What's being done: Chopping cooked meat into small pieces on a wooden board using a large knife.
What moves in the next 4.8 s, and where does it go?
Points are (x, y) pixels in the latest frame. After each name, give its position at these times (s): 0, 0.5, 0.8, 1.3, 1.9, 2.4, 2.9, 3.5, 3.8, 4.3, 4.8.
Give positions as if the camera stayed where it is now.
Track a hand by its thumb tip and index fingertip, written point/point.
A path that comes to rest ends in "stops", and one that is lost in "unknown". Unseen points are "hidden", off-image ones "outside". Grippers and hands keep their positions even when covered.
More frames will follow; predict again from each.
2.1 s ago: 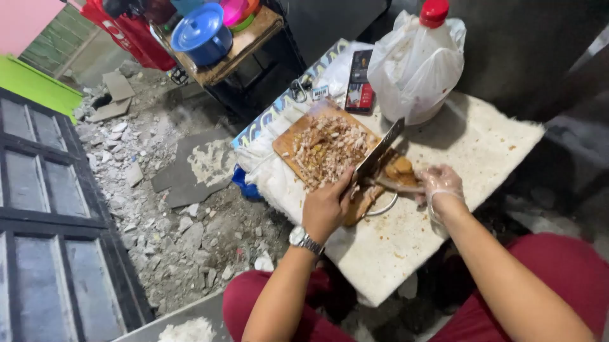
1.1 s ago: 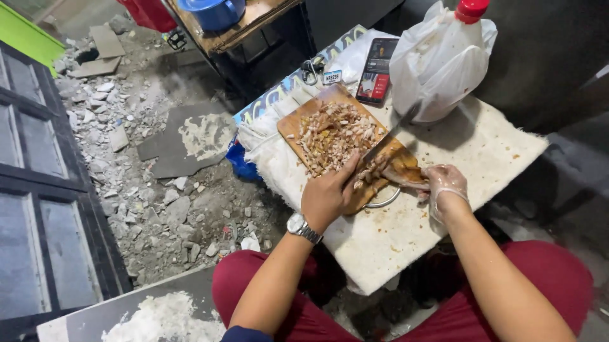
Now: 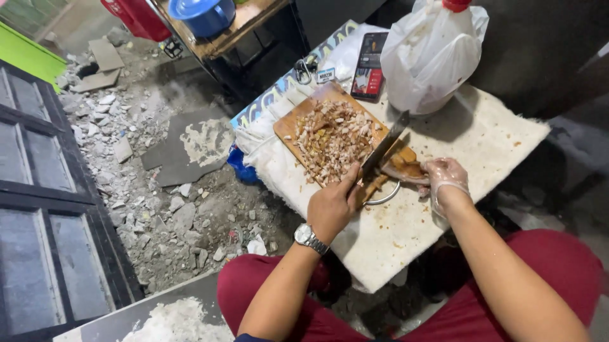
large cleaver with wooden handle: (383, 146) (380, 136) (380, 140) (359, 146) (352, 143) (347, 169) (383, 135) (391, 136) (388, 124) (392, 114) (393, 117)
slab of cooked meat: (402, 170) (399, 171) (401, 170) (415, 171) (421, 164) (421, 165) (394, 170) (392, 175) (390, 176) (391, 176) (395, 178)
left hand: (361, 187)/(362, 164) (356, 179)/(358, 155) (360, 179)/(360, 157) (343, 185)/(341, 161) (335, 180)/(333, 157) (317, 198)/(319, 174) (350, 188)/(350, 166) (357, 183)/(360, 158) (353, 179)/(353, 154) stops
right hand: (420, 167)/(425, 165) (409, 168)/(415, 167) (409, 170)/(415, 165) (433, 169)/(437, 165) (436, 165)/(443, 159) (440, 164)/(447, 160) (416, 163)/(416, 164) (411, 169)/(412, 166) (415, 172)/(416, 168) stops

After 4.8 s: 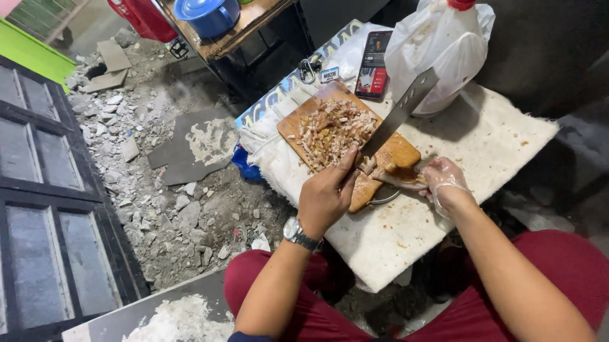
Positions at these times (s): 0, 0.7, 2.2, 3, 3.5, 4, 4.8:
large cleaver with wooden handle: (397, 116) (385, 136) (377, 143) (391, 147) (386, 128) (394, 125) (399, 131)
left hand: (356, 175)/(357, 150) (355, 177)/(357, 154) (359, 180)/(351, 162) (365, 188)/(366, 161) (358, 178)/(355, 150) (359, 178)/(360, 148) (364, 177)/(366, 153)
right hand: (422, 172)/(423, 170) (424, 170)/(424, 166) (432, 159)/(433, 159) (426, 170)/(427, 166) stops

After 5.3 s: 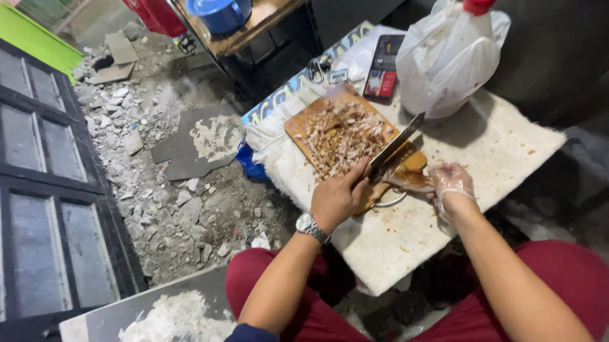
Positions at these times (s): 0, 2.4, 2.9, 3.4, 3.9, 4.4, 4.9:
large cleaver with wooden handle: (394, 147) (371, 158) (371, 158) (371, 158) (376, 151) (387, 147) (382, 153)
left hand: (366, 183)/(370, 158) outside unknown

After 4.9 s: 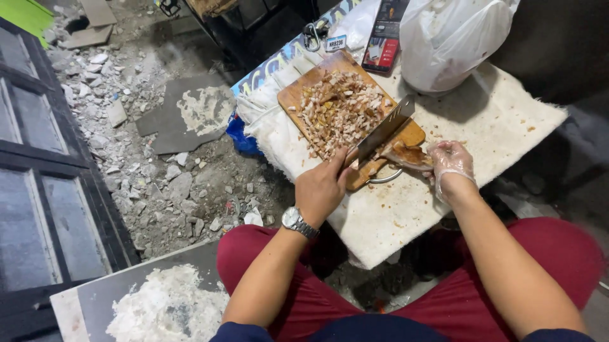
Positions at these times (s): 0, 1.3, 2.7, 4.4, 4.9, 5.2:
large cleaver with wooden handle: (383, 130) (361, 135) (380, 173) (416, 185) (404, 176) (370, 163)
slab of cooked meat: (407, 156) (405, 157) (425, 148) (460, 159) (485, 153) (459, 148)
left hand: (350, 172)/(345, 150) (329, 175)/(330, 149) (336, 206)/(345, 185) (376, 197)/(383, 176) (362, 195)/(367, 173) (339, 190)/(338, 169)
right hand: (429, 153)/(432, 149) (429, 155)/(429, 152) (448, 148)/(450, 143) (495, 169)/(493, 164) (516, 158)/(519, 155) (487, 147)/(489, 144)

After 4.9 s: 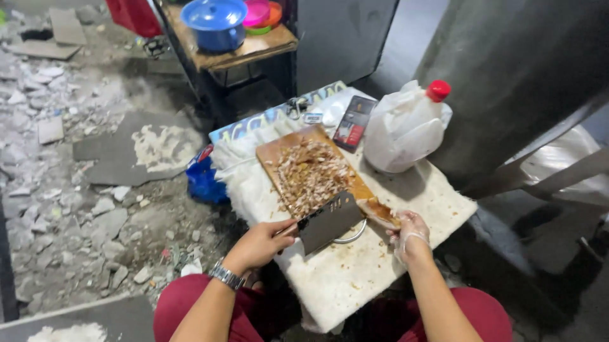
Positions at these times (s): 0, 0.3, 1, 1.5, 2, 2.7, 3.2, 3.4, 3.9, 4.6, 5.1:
large cleaver with wooden handle: (326, 222) (298, 214) (292, 211) (300, 190) (326, 172) (328, 192) (326, 183) (326, 198) (326, 199) (317, 195) (336, 189)
slab of cooked meat: (380, 213) (361, 208) (361, 205) (357, 219) (338, 222) (338, 222) (338, 222) (337, 220) (346, 221) (355, 212) (328, 222)
left hand: (294, 240)/(297, 222) (274, 237)/(272, 221) (274, 240)/(278, 218) (276, 230)/(273, 205) (301, 218)/(304, 198) (307, 222)/(311, 201) (303, 224)/(307, 201) (306, 233)/(310, 210) (304, 237)/(304, 215) (299, 226)/(298, 206) (316, 224)/(323, 201)
right hand: (399, 215)/(400, 213) (379, 207)/(381, 205) (376, 204)/(379, 201) (372, 216)/(374, 214) (355, 218)/(356, 214) (354, 217)/(354, 215) (354, 217)/(354, 215) (355, 217)/(354, 215) (364, 217)/(362, 214) (372, 208)/(371, 206) (342, 213)/(345, 212)

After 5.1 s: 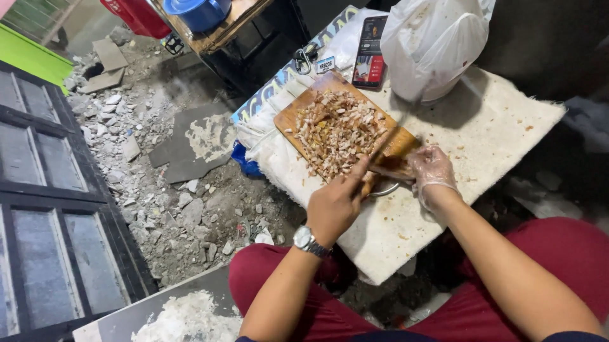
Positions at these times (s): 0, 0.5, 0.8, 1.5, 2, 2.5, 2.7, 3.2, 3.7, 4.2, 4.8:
large cleaver with wooden handle: (385, 142) (391, 144) (396, 102) (387, 139) (384, 136) (390, 122) (390, 136) (387, 130) (388, 127) (387, 110) (384, 135)
left hand: (362, 185)/(368, 159) (365, 181)/(370, 156) (356, 168)/(358, 141) (361, 180)/(366, 155) (360, 175)/(362, 151) (360, 173)/(363, 147) (366, 174)/(369, 147) (359, 171)/(365, 147) (356, 172)/(362, 148) (354, 171)/(357, 144) (362, 177)/(367, 150)

